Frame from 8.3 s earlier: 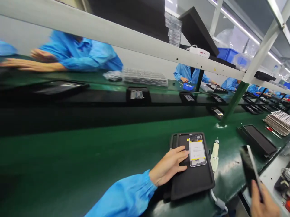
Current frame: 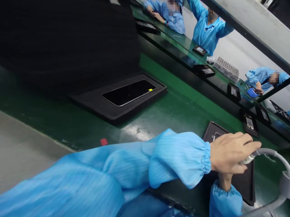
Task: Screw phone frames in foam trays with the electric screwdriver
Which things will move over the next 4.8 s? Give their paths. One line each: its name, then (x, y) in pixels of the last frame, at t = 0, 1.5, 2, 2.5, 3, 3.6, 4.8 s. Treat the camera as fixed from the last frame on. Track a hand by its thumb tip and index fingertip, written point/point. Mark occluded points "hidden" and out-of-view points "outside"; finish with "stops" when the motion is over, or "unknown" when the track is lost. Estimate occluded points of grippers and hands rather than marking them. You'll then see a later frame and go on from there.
cream electric screwdriver: (247, 158) (244, 161) (243, 160) (235, 157) (245, 165) (227, 176) (225, 161)
phone frame with exposed battery: (217, 136) (217, 136) (217, 136) (217, 136) (217, 136) (200, 150) (195, 148)
black foam tray: (213, 133) (213, 133) (213, 133) (213, 133) (213, 133) (196, 152) (194, 150)
left hand: (247, 170)/(259, 147) (245, 171)/(245, 158) (245, 171)/(245, 156) (227, 151)/(228, 148) (189, 175)/(188, 172) (184, 137)/(187, 136) (183, 165)/(193, 147)

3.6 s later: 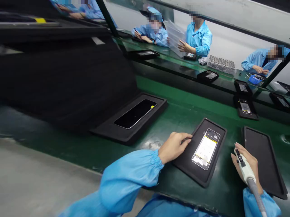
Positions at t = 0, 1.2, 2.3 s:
cream electric screwdriver: (245, 168) (233, 154) (234, 165)
phone frame with exposed battery: (206, 149) (203, 148) (209, 144)
left hand: (191, 140)/(195, 139) (197, 166)/(203, 147) (215, 154)/(213, 136)
right hand: (233, 154)/(234, 149) (211, 152)/(210, 153) (235, 155)/(231, 147)

